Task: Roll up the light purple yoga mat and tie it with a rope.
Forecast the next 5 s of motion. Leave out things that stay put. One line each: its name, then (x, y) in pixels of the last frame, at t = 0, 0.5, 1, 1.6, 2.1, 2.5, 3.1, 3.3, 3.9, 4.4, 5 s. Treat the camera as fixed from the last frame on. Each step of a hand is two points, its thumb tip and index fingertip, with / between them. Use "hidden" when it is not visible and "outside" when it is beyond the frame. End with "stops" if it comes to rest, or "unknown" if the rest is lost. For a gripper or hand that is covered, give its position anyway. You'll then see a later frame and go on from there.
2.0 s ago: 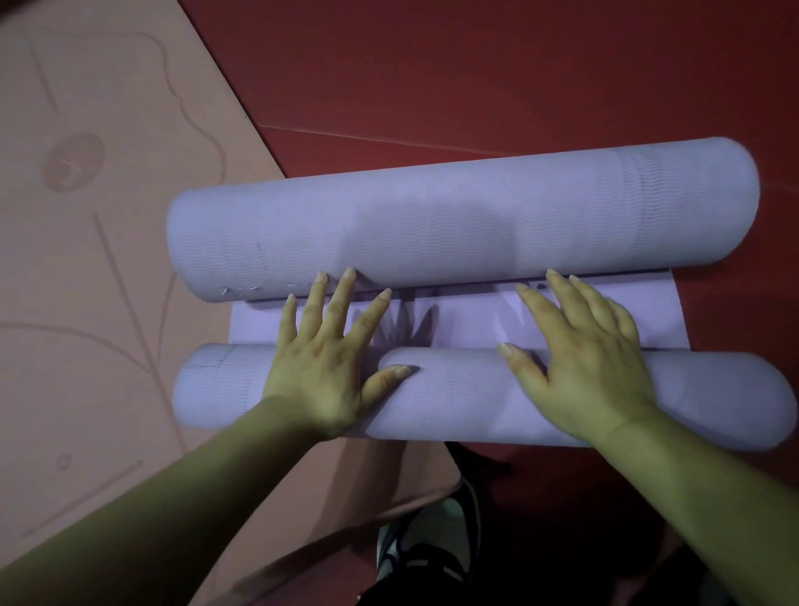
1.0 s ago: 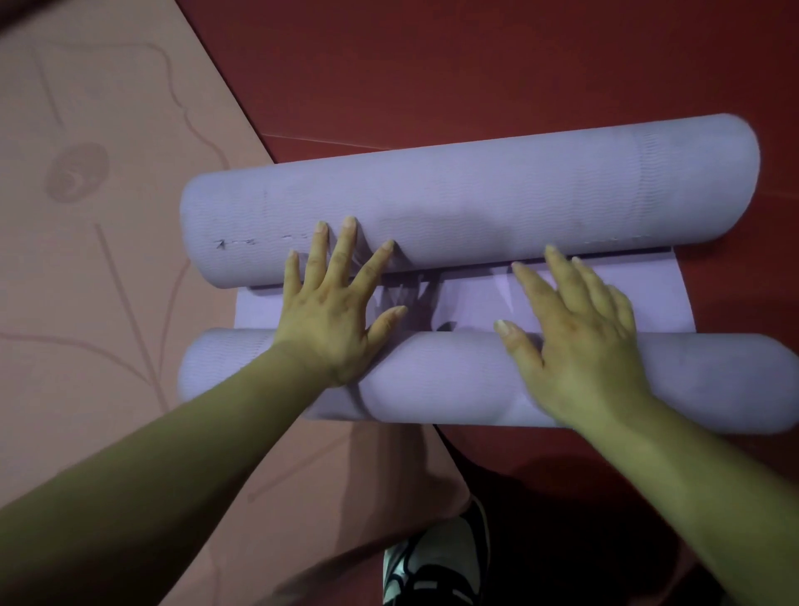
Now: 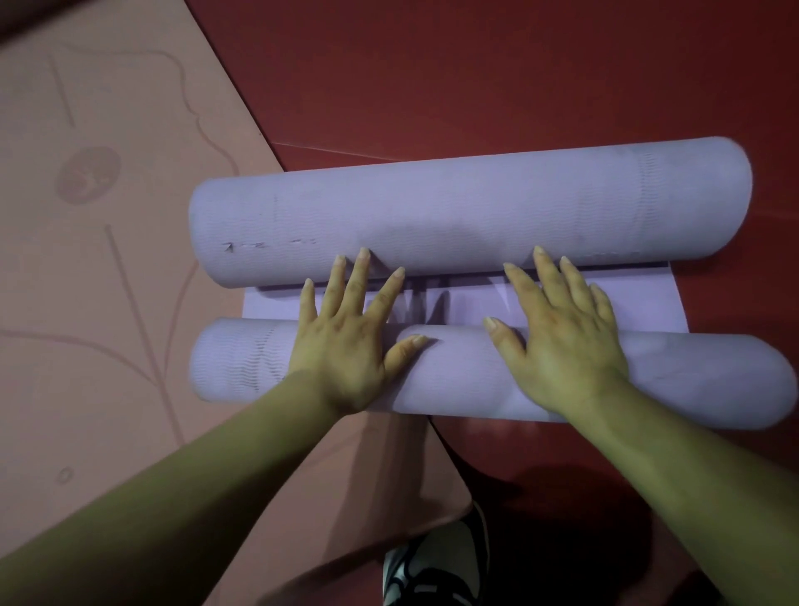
light purple yoga mat: (472, 297) (471, 285) (469, 272) (469, 269) (470, 273) (468, 294) (480, 372) (480, 371) (477, 350) (475, 333) (474, 315)
left hand: (422, 333)/(396, 266) (418, 305)/(396, 244) (414, 276)/(394, 219) (416, 278)/(393, 217) (410, 382)/(417, 285) (416, 403)/(425, 311) (429, 499)/(435, 398) (448, 450)/(429, 362) (446, 379)/(425, 304) (445, 383)/(415, 309) (444, 348)/(414, 277)
right hand: (495, 318)/(515, 264) (496, 293)/(516, 241) (498, 268)/(515, 218) (482, 394)/(480, 287) (484, 390)/(478, 298) (493, 391)/(474, 310) (521, 521)/(498, 413) (492, 448)/(501, 379) (495, 389)/(505, 317) (500, 354)/(505, 287) (505, 342)/(518, 278)

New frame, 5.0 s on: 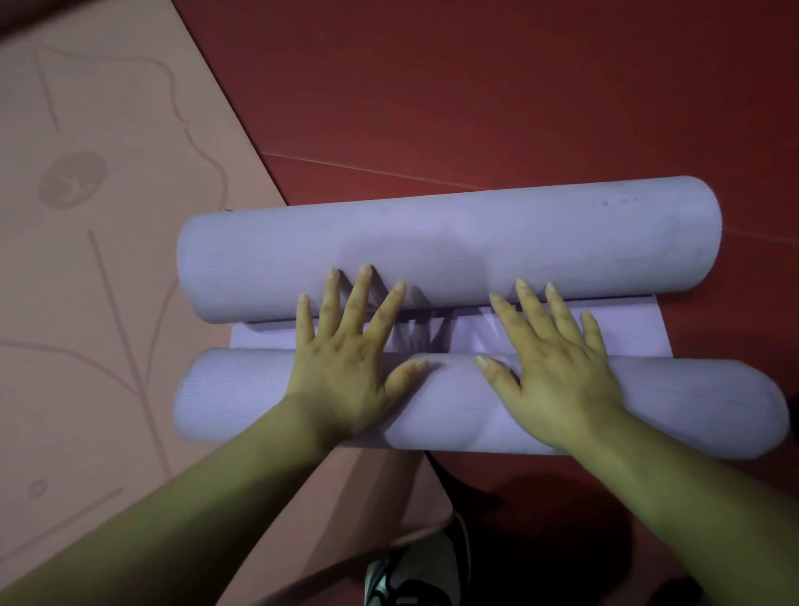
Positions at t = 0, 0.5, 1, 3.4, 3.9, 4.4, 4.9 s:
light purple yoga mat: (457, 329) (453, 318) (453, 307) (453, 314) (465, 380) (465, 364) (460, 347)
left hand: (427, 361)/(399, 290) (431, 362)/(398, 282) (430, 368)/(399, 293) (399, 423)/(416, 321) (413, 510)/(429, 395) (443, 428)/(428, 344) (437, 401)/(411, 329)
right hand: (487, 356)/(500, 292) (488, 356)/(499, 301) (488, 334)/(501, 273) unknown

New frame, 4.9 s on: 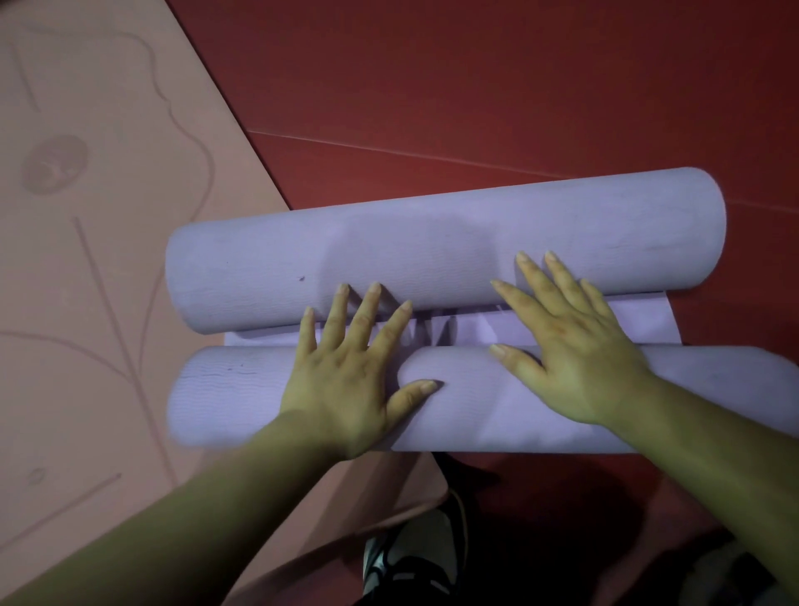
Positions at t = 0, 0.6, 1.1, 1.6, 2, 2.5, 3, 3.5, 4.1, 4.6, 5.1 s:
light purple yoga mat: (454, 325) (454, 301) (452, 295) (453, 281) (454, 273) (453, 264) (452, 256) (453, 255) (454, 291) (456, 287) (461, 374)
left hand: (431, 380)/(404, 308) (433, 332)/(404, 263) (427, 353)/(398, 294) (428, 317)/(399, 252) (425, 302)/(397, 243) (414, 300)/(387, 251) (415, 274)/(385, 228) (399, 366)/(407, 253) (401, 396)/(409, 294) (405, 394)/(407, 290) (432, 489)/(420, 373)
right hand: (498, 347)/(502, 282) (493, 339)/(508, 286) (492, 312)/(508, 251) (496, 311)/(503, 261) (499, 299)/(506, 252) (492, 271)/(508, 229) (483, 327)/(489, 256) (484, 367)/(492, 251) (499, 419)/(492, 317) (484, 401)/(487, 312) (495, 465)/(491, 376)

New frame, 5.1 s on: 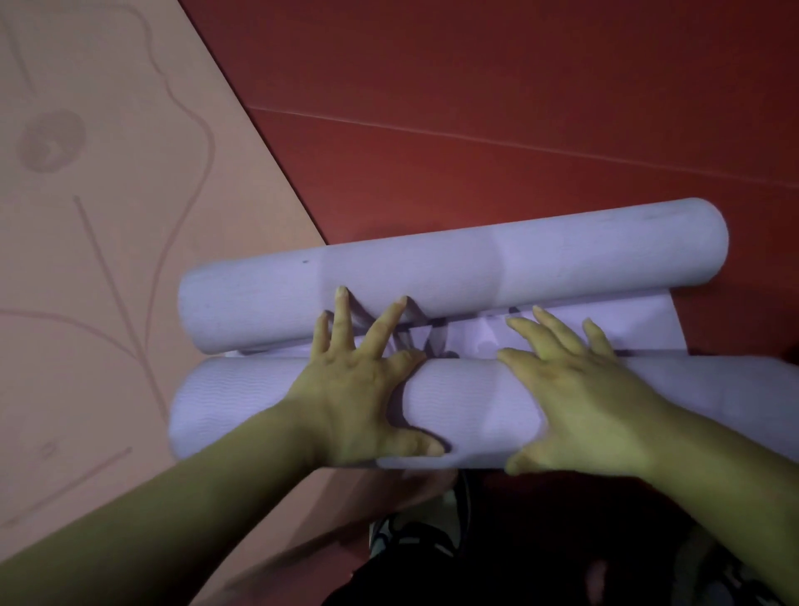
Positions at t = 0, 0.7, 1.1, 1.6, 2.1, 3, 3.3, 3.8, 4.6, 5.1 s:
light purple yoga mat: (466, 347) (463, 322) (458, 312) (457, 301) (452, 296) (453, 278) (449, 272) (452, 266) (449, 257) (450, 252)
left hand: (438, 455)/(425, 347) (443, 343)/(412, 286) (443, 334)/(411, 262) (441, 298)/(406, 232) (428, 307)/(394, 251) (415, 264)/(387, 213) (416, 268)/(386, 216) (419, 240)/(385, 189) (418, 258)/(394, 203) (399, 320)/(406, 211)
right hand: (499, 434)/(495, 350) (490, 322)/(498, 257) (490, 293)/(500, 234) (486, 305)/(495, 253) (481, 289)/(496, 237) (489, 267)/(498, 218) (488, 256)/(499, 206) (490, 252)/(499, 204) (480, 225)/(495, 179) (492, 329)/(489, 211)

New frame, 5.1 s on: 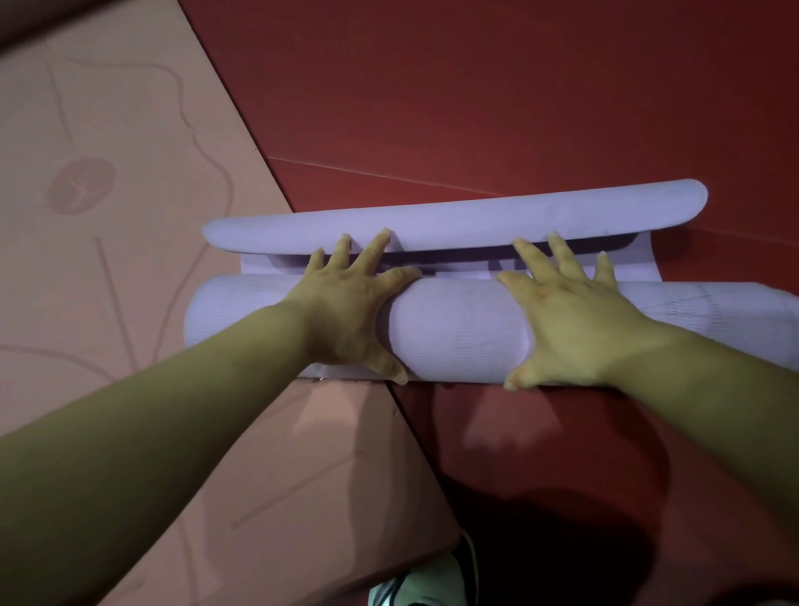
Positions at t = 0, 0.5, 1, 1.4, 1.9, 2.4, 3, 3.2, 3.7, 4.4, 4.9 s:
light purple yoga mat: (459, 309) (462, 420) (470, 451) (471, 428) (472, 404) (470, 400) (472, 379) (472, 376) (473, 360) (475, 356) (480, 374)
left hand: (406, 379)/(416, 265) (407, 502)/(429, 360) (428, 520)/(428, 390) (441, 420)/(426, 326) (451, 406)/(426, 323) (454, 372)/(422, 297) (438, 312)/(411, 282) (434, 305)/(409, 285) (463, 338)/(429, 282) (464, 325)/(430, 272) (450, 357)/(415, 309)
right hand: (502, 390)/(499, 268) (534, 529)/(502, 392) (494, 490)/(500, 393) (501, 410)/(508, 334) (510, 329)/(521, 279) (519, 324)/(535, 286) (502, 317)/(518, 283) (501, 327)/(515, 289) (508, 296)/(520, 271) (509, 304)/(527, 278) (488, 430)/(470, 301)

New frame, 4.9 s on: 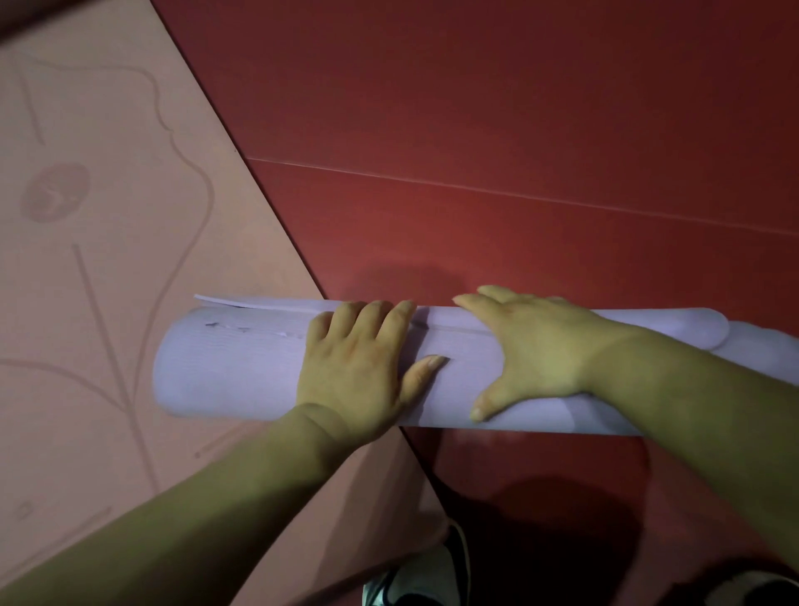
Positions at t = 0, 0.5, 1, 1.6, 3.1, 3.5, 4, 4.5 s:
light purple yoga mat: (464, 367) (495, 332) hidden hidden hidden hidden hidden hidden
left hand: (434, 352)/(399, 306) (404, 309)/(333, 227) unknown
right hand: (473, 422)/(453, 296) (504, 389)/(520, 245) unknown

